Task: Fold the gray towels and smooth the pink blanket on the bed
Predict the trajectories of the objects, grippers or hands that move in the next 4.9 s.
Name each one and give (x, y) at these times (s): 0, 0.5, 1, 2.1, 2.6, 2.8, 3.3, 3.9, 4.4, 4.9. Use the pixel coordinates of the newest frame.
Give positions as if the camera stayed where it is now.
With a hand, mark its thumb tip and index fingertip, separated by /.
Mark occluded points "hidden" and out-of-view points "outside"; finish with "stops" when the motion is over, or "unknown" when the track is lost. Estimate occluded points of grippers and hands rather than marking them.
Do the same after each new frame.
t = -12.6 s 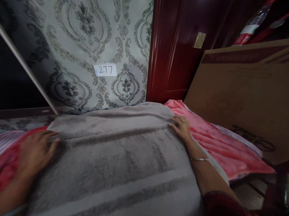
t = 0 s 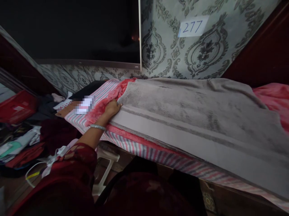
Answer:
gray striped towel: (187, 119) (182, 116) (171, 112) (158, 105) (159, 106) (160, 107) (165, 109) (174, 115) (173, 114) (180, 108)
left hand: (121, 104)/(116, 103) (121, 103)/(118, 106) (119, 102)/(119, 105) (117, 103)/(117, 107) (117, 103)/(116, 107) (117, 102)/(116, 106) (117, 100)/(116, 104) (119, 102)/(117, 104) (121, 99)/(116, 98) (185, 104)/(186, 95)

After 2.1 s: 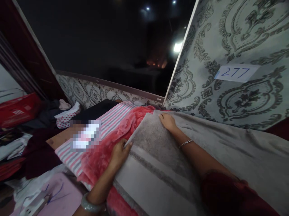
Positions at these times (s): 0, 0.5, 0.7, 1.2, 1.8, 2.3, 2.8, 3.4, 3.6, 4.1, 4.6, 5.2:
gray striped towel: (199, 171) (198, 171) (198, 172) (210, 181) (210, 178) (209, 177) (246, 199) stops
left hand: (132, 142)/(129, 147) (131, 142)/(129, 146) (132, 141)/(129, 144) (133, 140)/(129, 142) (133, 139)/(130, 140) (138, 138)/(131, 131) (235, 171)/(232, 153) unknown
right hand: (158, 116)/(159, 118) (153, 116)/(154, 117) (161, 119)/(161, 119) (224, 144)/(223, 144) outside/(286, 201) outside (258, 192)/(252, 170) outside outside (251, 177)/(240, 159) outside outside

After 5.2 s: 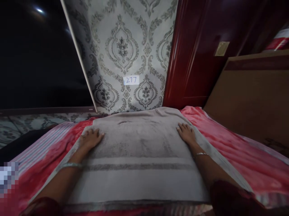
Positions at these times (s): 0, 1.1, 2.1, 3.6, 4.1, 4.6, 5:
left hand: (104, 134)/(99, 130) (127, 153)/(128, 142) (128, 150)/(130, 140) (88, 159)/(88, 148) (86, 162)/(88, 150) (89, 169)/(93, 162) (93, 162)/(94, 153)
right hand: (177, 128)/(178, 124) (189, 155)/(186, 144) (181, 133)/(180, 128) unknown

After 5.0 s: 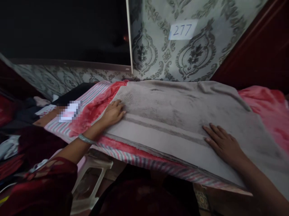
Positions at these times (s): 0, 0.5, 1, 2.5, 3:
gray striped towel: (169, 120) (169, 120) (170, 114) (177, 119) hidden
left hand: (126, 111)/(127, 106) (140, 112)/(142, 104) (139, 111)/(145, 103) (141, 113)/(143, 104) (131, 108)/(130, 101)
right hand: (206, 137)/(202, 126) (249, 132)/(255, 128) (252, 122)/(260, 113) (284, 148)/(279, 156) unknown

